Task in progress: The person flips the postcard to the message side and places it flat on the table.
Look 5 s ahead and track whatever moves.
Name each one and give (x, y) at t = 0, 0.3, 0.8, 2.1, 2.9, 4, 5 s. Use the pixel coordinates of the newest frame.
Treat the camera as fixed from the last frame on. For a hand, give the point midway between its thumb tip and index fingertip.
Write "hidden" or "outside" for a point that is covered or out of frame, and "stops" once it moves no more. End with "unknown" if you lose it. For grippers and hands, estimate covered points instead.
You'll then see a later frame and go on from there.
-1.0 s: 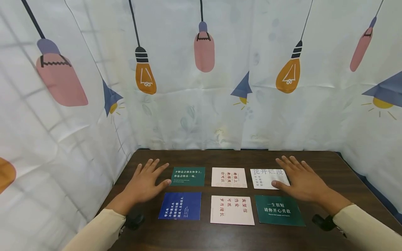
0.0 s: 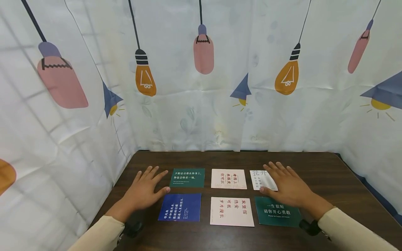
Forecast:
right hand: (258, 178) (254, 180) (247, 184) (230, 191) (221, 195) (209, 201) (197, 204)

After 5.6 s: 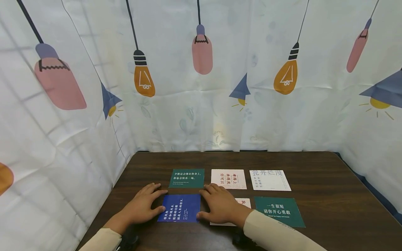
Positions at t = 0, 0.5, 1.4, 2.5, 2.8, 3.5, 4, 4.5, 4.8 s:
blue postcard with white back: (180, 208) (180, 208) (180, 207) (182, 201) (182, 200) (182, 199) (181, 201) stops

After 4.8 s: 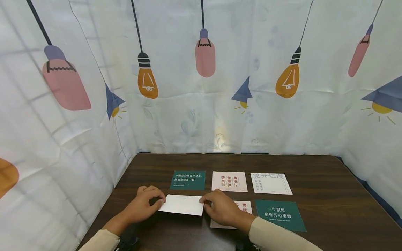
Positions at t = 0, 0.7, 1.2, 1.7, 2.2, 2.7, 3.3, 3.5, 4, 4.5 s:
blue postcard with white back: (182, 204) (183, 207) (183, 211) stops
left hand: (157, 204) (160, 209) (160, 214) (160, 215) (160, 215) (164, 211) (174, 210) (177, 211) (184, 209) (192, 209)
right hand: (195, 207) (193, 210) (192, 214) (192, 216) (192, 216) (199, 212) (206, 213) (209, 213) (217, 212) (223, 211)

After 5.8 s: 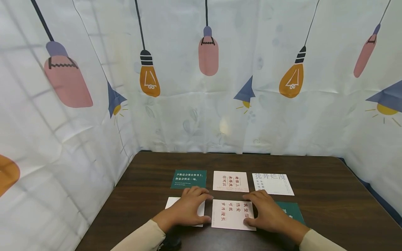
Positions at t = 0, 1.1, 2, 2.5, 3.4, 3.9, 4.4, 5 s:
pink postcard with red text: (233, 215) (233, 214) (233, 213) (234, 211) (234, 209) (234, 206) (234, 208) (232, 211)
right hand: (237, 212) (243, 214) (244, 213) (246, 208) (246, 213) stops

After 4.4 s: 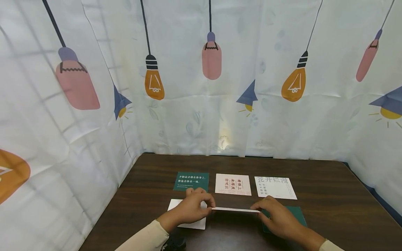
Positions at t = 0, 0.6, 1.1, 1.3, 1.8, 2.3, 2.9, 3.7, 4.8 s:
left hand: (208, 213) (207, 214) (212, 213) (213, 215) (213, 218) (213, 218) (213, 218) (222, 217) (236, 218)
right hand: (249, 215) (248, 214) (246, 217) (246, 220) (245, 223) (245, 223) (246, 222) (255, 218) (268, 218)

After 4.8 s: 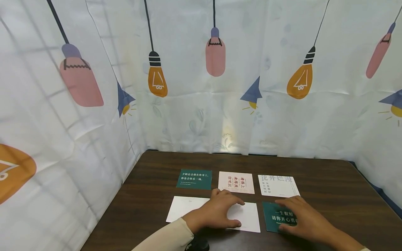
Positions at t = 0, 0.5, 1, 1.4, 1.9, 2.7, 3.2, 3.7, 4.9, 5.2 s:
left hand: (238, 217) (243, 218) (247, 219) (252, 219) (257, 219) (263, 216) (265, 216) (264, 217) (265, 214) (265, 210)
right hand: (271, 217) (276, 218) (280, 219) (283, 219) (288, 220) (294, 221) (297, 222) (299, 221) (301, 216) (302, 214)

